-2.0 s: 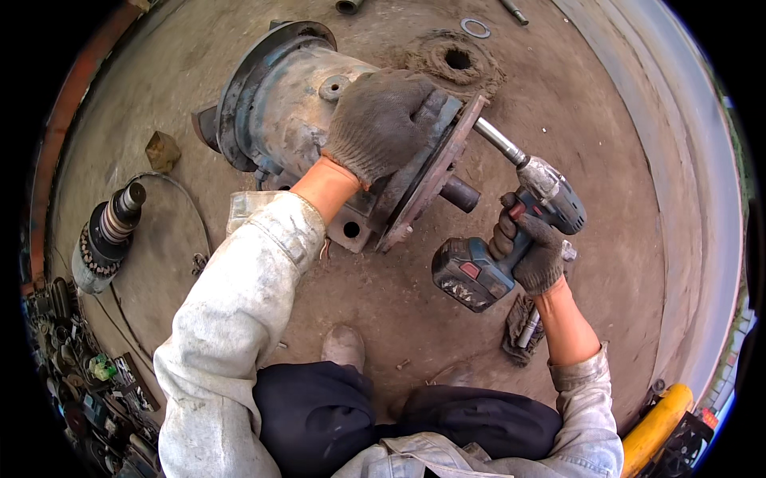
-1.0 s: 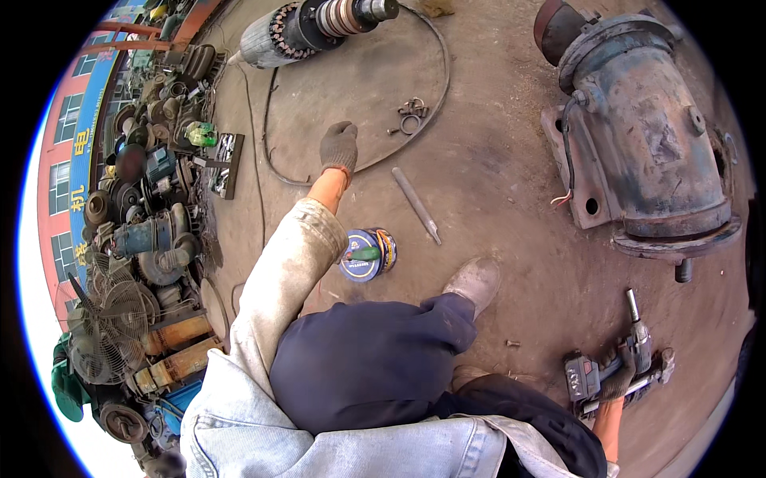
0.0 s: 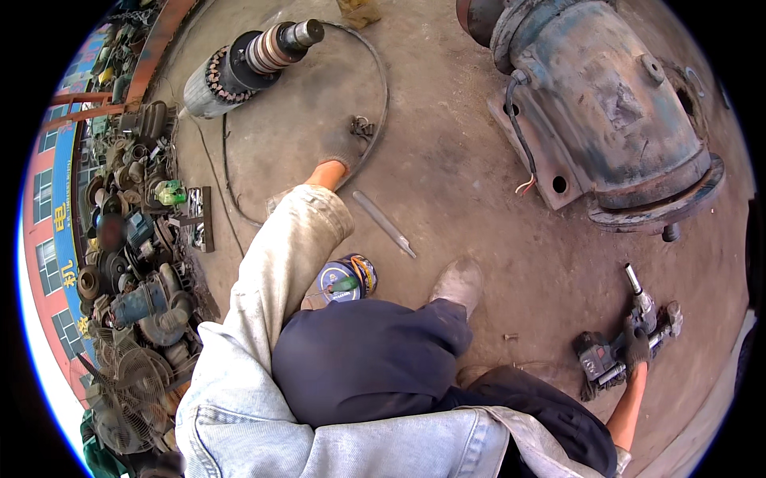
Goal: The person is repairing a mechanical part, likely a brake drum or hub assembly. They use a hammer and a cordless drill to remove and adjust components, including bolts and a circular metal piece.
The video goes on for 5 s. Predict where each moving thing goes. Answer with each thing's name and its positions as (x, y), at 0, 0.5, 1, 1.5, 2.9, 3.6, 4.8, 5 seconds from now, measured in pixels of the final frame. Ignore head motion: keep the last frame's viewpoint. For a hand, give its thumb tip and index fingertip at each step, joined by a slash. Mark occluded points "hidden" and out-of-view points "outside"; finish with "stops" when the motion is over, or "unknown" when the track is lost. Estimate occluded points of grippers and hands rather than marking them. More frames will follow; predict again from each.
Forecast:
cordless impact wrench: (625, 338) (626, 321) stops
dark hex bolt: hidden (481, 260) (533, 290) (667, 207) (667, 206) hidden (670, 210) (670, 210)
dark hex bolt: hidden hidden hidden hidden hidden hidden (497, 242) (512, 270)
left hand: (354, 134)/(347, 118) (465, 256)/(471, 231) (514, 279)/(521, 261) (511, 269)/(511, 256) (501, 272)/(500, 260) (447, 184)/(449, 174) (483, 229)/(484, 235) (510, 258)/(507, 266)
right hand: (627, 321)/(626, 324) (484, 276)/(480, 244) (534, 298)/(532, 279) (652, 206)/(650, 194) (660, 198)/(642, 202) (667, 207)/(653, 207) (511, 274)/(515, 247) (513, 283)/(516, 265)

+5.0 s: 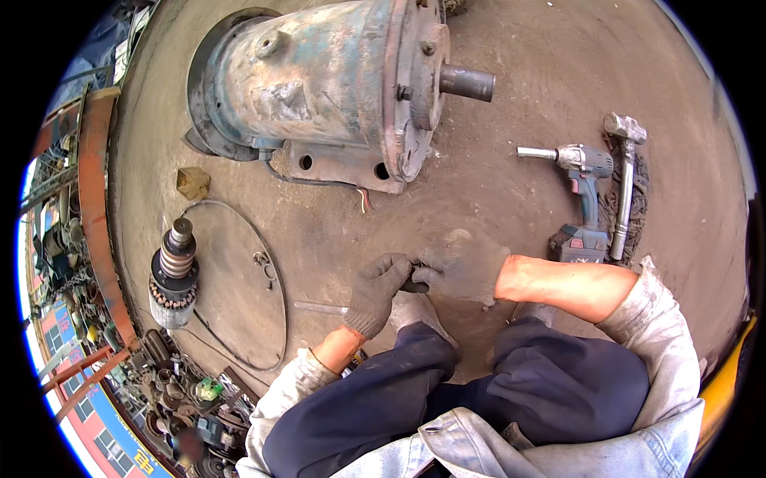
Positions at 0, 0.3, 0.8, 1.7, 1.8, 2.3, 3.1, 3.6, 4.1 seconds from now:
dark hex bolt: (414, 268) (431, 264) (472, 74) (421, 78) (420, 79) (424, 75) stops
left hand: (403, 261)/(415, 265) (416, 260)/(414, 266) (303, 3)/(316, 1) (282, 29)/(286, 27) (281, 30)/(285, 27) (277, 28)/(283, 27) (299, 19)/(301, 14) (399, 59)/outside (399, 50)/outside
right hand: (419, 279)/(415, 260) (440, 269)/(440, 264) (479, 78)/(474, 76) (427, 81)/(424, 76) (427, 82)/(424, 77) (425, 79)/(427, 80) (427, 77)/(425, 74) (426, 71)/(425, 77) (428, 65)/(424, 79)

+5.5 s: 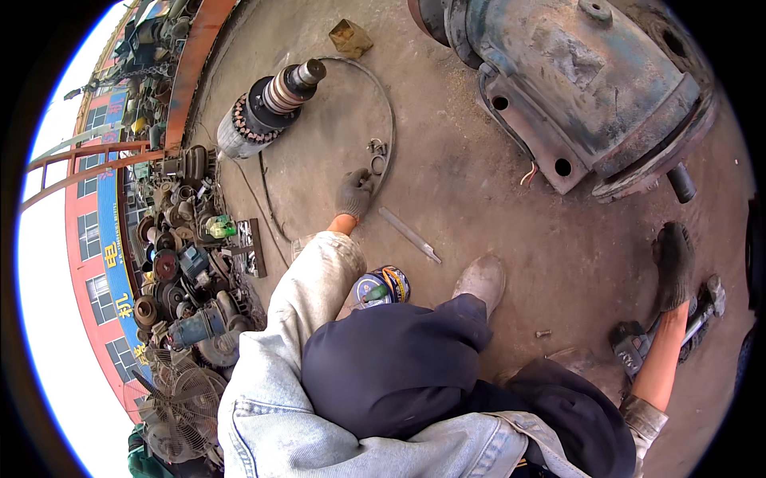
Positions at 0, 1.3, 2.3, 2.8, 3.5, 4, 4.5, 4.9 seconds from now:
dark hex bolt: hidden (600, 240) (669, 96) (668, 98) (671, 99) (671, 102) stops
left hand: (365, 176)/(362, 169) (550, 203)/(552, 202) (621, 46)/(624, 45) (633, 55)/(639, 54) (636, 60)/(640, 57) (649, 70)/(654, 65) (662, 81)/(665, 72) (662, 81)/(666, 73)
right hand: (671, 224)/(663, 224) (600, 250)/(596, 238) (675, 103)/(672, 101) (671, 102)/(669, 95) (672, 103)/(672, 98) (672, 103)/(670, 100) stops

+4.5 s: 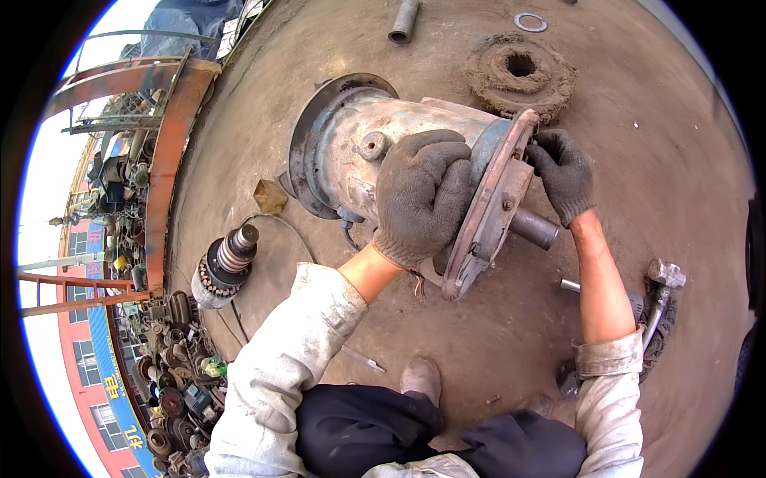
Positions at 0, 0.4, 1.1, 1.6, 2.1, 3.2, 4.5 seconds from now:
left hand: (464, 166)/(464, 153) (466, 164)/(467, 152) (465, 163)/(466, 152) (465, 162)/(465, 150) (463, 162)/(463, 151) (474, 160)/(474, 151) (318, 288)/(315, 284)
right hand: (531, 144)/(532, 139) (534, 146)/(534, 140) (535, 143)/(536, 138) (536, 138)/(534, 143) (532, 144)/(532, 136) (540, 130)/(536, 141) (635, 220)/(629, 222)

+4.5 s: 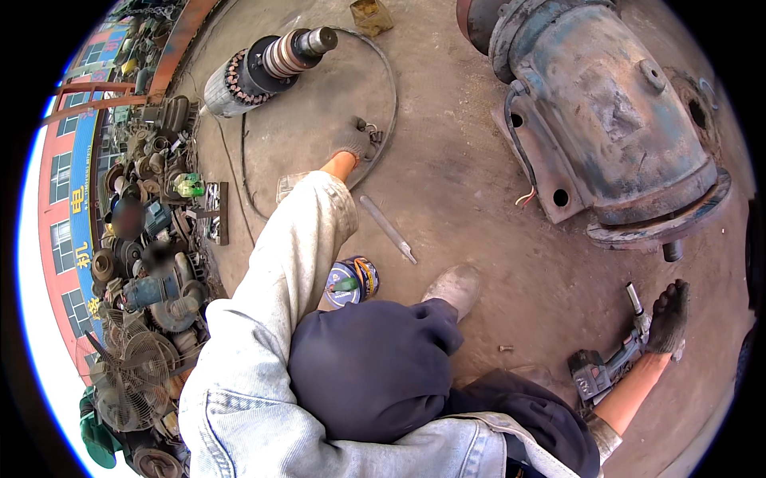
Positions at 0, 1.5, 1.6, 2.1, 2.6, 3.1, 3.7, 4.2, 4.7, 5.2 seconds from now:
dark hex bolt: (360, 124) (614, 234) (612, 231) (611, 243) (615, 246) (616, 241) hidden hidden hidden hidden
left hand: (368, 132)/(365, 127) (481, 266)/(484, 258) (485, 269)/(487, 261) (501, 280)/(504, 274) (509, 277)/(511, 273) (502, 278)/(505, 271) (500, 342)/(505, 341) (516, 331)/(523, 330) (474, 201)/(477, 192) (375, 123)/(371, 121)
right hand: (684, 287)/(677, 282) (598, 229)/(596, 222) (596, 227)/(598, 221) (608, 236)/(610, 237) (618, 234)/(609, 234) (617, 228)/(612, 226) (614, 233)/(604, 235) (623, 230)/(609, 234) stops

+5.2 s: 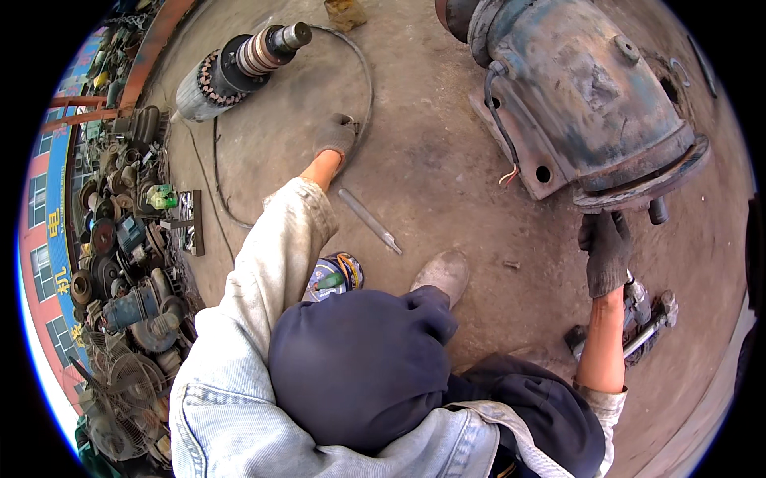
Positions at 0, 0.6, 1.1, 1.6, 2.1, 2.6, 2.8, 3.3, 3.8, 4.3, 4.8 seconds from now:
dark hex bolt: (349, 122) (511, 253) (532, 254) (685, 197) (619, 186) (607, 169) (612, 168) (602, 189) hidden hidden hidden
left hand: (350, 119)/(346, 117) (492, 256)/(501, 250) (508, 251)/(517, 233) (638, 71)/(643, 69) (650, 80)/(649, 68) (628, 72)/(635, 54) (631, 74)/(636, 57) (632, 70)/(631, 59) (655, 91)/(653, 82) (613, 244)/(624, 217) (499, 189)/(506, 183)
right hand: (605, 203)/(592, 211) (507, 263)/(514, 243) (546, 264)/(540, 249) (688, 207)/(686, 192) (624, 190)/(619, 186) (613, 174)/(604, 169) (619, 172)/(609, 165) (607, 193)/(598, 182) (547, 262)/(541, 254) (617, 281)/(616, 274) (546, 232)/(551, 220)

